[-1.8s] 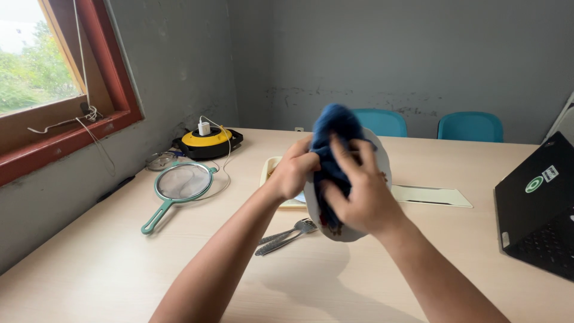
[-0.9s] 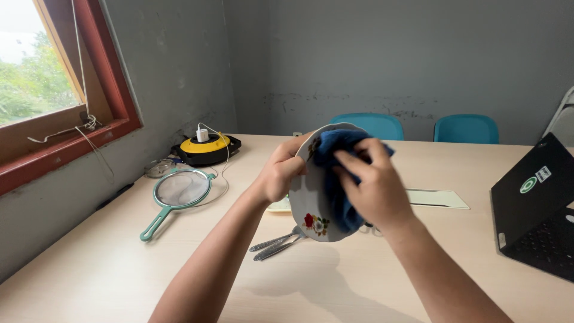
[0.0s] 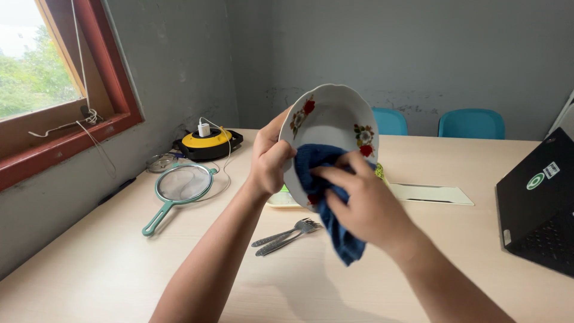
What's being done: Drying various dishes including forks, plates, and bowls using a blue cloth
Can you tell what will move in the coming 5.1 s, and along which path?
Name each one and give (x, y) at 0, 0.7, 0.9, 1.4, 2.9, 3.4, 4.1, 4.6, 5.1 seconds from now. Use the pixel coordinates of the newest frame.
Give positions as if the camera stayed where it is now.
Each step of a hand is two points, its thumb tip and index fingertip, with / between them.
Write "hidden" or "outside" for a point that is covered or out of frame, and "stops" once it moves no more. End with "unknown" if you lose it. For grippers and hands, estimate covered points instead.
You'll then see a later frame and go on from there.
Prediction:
white floral bowl: (329, 144) (339, 165) (348, 181) (326, 151) (255, 175) (241, 200) stops
blue cloth: (329, 190) (381, 151) (363, 149) (361, 182) (396, 175) (392, 176) (389, 180) (388, 181) (382, 184)
left hand: (298, 150)/(312, 135) (299, 160)/(308, 150) (317, 168)/(317, 162) (289, 151)/(310, 128) (259, 180)/(264, 162) (273, 208)/(263, 185) (262, 229)/(265, 202) (291, 191)/(295, 172) (303, 172)/(302, 156)
right hand: (328, 195)/(313, 170) (386, 148)/(381, 123) (360, 155)/(364, 126) (365, 189)/(349, 174) (394, 166)/(386, 142) (389, 167)/(380, 144) (386, 170)/(378, 148) (385, 171)/(376, 150) (379, 172)/(371, 154)

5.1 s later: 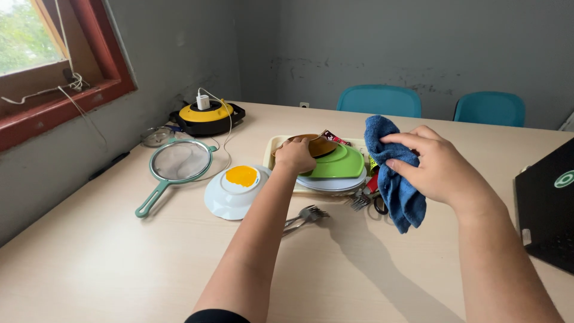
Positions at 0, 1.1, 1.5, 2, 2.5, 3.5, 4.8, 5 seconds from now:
blue cloth: (393, 174) (391, 173) (397, 171) (375, 162) (346, 167) (338, 149) (381, 134) (395, 132)
brown glazed plate: (313, 145) (312, 151) (297, 133) (310, 125) (372, 138) (352, 124) (350, 131) (360, 157)
left hand: (307, 159)/(306, 142) (311, 162)/(305, 146) (278, 144)/(281, 138) (275, 114)/(280, 120) (323, 113)/(332, 119) (306, 92)/(319, 94) (316, 96)/(335, 99) (337, 123)/(349, 129)
right hand: (390, 161)/(382, 142) (389, 161)/(379, 142) (393, 160)/(385, 138) (376, 152)/(377, 123) (341, 175)/(338, 152) (361, 181)/(327, 151) (381, 149)/(377, 131) (394, 134)/(401, 121)

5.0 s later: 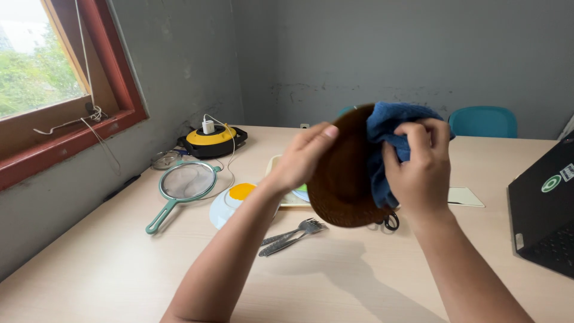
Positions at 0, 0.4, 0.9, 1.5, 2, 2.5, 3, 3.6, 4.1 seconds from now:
blue cloth: (389, 142) (334, 150) (372, 135) (353, 158) (348, 158) (367, 145) (348, 174) (357, 159) (368, 159)
brown glazed plate: (357, 165) (354, 145) (352, 162) (341, 133) (354, 165) (354, 175) (340, 140) (361, 168) (338, 134)
left hand: (335, 134)/(347, 140) (313, 114)/(326, 127) (332, 127)/(340, 144) (301, 109)/(308, 130) (333, 128)/(336, 145) (337, 132)/(347, 147) (303, 112)/(317, 126) (338, 128)/(345, 141) (304, 100)/(323, 107)
right hand: (389, 144)/(394, 132) (343, 186)/(324, 150) (371, 152)/(366, 136) (321, 189)/(335, 162) (340, 173)/(354, 143) (359, 157)/(363, 119) (338, 177)/(334, 158) (358, 166)/(350, 125) (354, 172)/(340, 161)

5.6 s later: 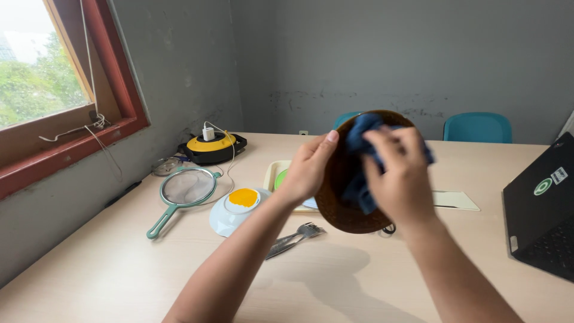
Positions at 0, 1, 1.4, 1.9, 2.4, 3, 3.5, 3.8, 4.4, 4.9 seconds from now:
blue cloth: (372, 157) (347, 172) (386, 149) (361, 168) (409, 145) (388, 152) (375, 162) (364, 183) (376, 165) (385, 155)
brown glazed plate: (366, 171) (359, 145) (362, 167) (350, 144) (335, 120) (341, 137) (367, 169) (349, 145) (357, 168) (337, 119)
left hand: (338, 138)/(348, 145) (308, 124)/(325, 129) (334, 134)/(346, 145) (303, 115)/(320, 124) (266, 102)/(287, 110) (301, 116)/(304, 98) (340, 139)/(354, 133) (307, 118)/(323, 112) (347, 141)/(356, 131) (277, 101)/(288, 87)
right hand: (368, 157)/(366, 135) (338, 174)/(325, 169) (383, 146)/(377, 131) (347, 170)/(338, 161) (411, 135)/(432, 118) (376, 147)/(380, 131) (370, 155)/(362, 140) (345, 183)/(331, 178) (367, 153)/(364, 144) (376, 149)/(370, 134)

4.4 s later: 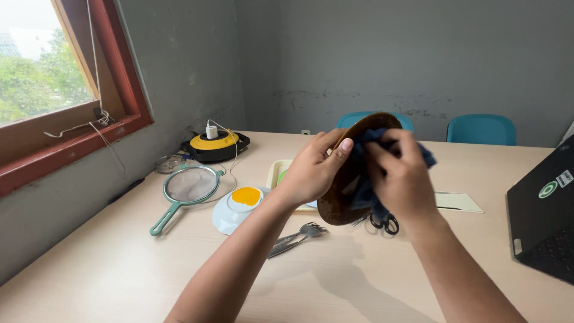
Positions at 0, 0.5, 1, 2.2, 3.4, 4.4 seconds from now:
blue cloth: (378, 166) (388, 156) (409, 134) (429, 137) (348, 149) (386, 153)
brown glazed plate: (360, 169) (341, 120) (343, 131) (366, 148) (347, 120) (354, 151)
left hand: (350, 142)/(359, 132) (281, 100)/(293, 87) (294, 126)/(295, 109) (317, 124)/(317, 139) (291, 114)/(302, 119) (318, 122)/(326, 135)
right hand: (370, 154)/(367, 145) (380, 150)/(374, 135) (391, 168)/(410, 122) (409, 129)/(449, 111) (329, 184)/(309, 168) (398, 149)/(395, 119)

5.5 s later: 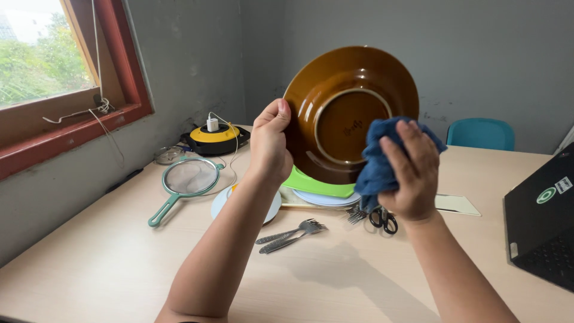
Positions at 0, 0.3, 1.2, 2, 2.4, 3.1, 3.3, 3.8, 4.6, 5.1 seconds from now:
blue cloth: (386, 160) (387, 160) (390, 157) (368, 163) (366, 169) (374, 171) (395, 163) (409, 166) (373, 176) (400, 153)
brown glazed plate: (351, 116) (352, 145) (363, 148) (363, 126) (370, 153) (366, 130) (359, 124) (362, 131) (332, 123) (372, 170)
left hand: (284, 99)/(296, 108) (315, 115)/(320, 131) (322, 117)/(330, 132) (310, 110)/(323, 117) (343, 129)/(350, 147) (310, 115)/(315, 130) (296, 105)/(303, 119) (296, 104)/(288, 129) (283, 129)/(293, 123) (347, 161)/(360, 158)
right hand: (386, 168)/(379, 139) (402, 154)/(397, 117) (396, 163)/(395, 115) (326, 178)/(351, 135) (357, 157)/(382, 119) (342, 192)/(339, 162) (374, 175)/(396, 137) (421, 140)/(427, 134) (365, 185)/(356, 154) (390, 138)/(413, 117)

